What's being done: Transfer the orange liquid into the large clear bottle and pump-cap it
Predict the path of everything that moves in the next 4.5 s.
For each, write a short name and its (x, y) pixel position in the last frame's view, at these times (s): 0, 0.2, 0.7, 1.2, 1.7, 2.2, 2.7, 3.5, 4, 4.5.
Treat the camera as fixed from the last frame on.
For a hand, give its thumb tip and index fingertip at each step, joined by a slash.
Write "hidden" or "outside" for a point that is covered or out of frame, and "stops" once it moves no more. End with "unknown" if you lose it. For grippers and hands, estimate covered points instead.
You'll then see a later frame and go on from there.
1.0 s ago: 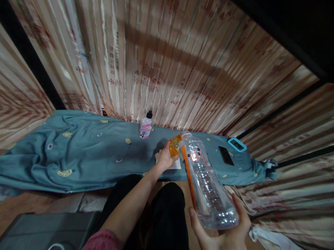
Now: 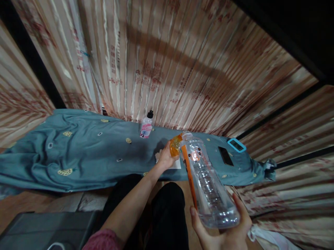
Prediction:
left hand: (178, 155)/(177, 144) (178, 155)/(177, 144) (178, 155)/(177, 144) (178, 155)/(176, 142) (177, 155)/(173, 138) (178, 155)/(173, 141) stops

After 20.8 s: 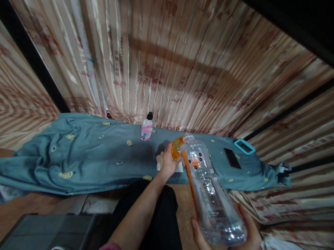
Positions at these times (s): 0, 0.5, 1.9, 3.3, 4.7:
right hand: (193, 212)/(243, 206) (194, 214)/(248, 209) stops

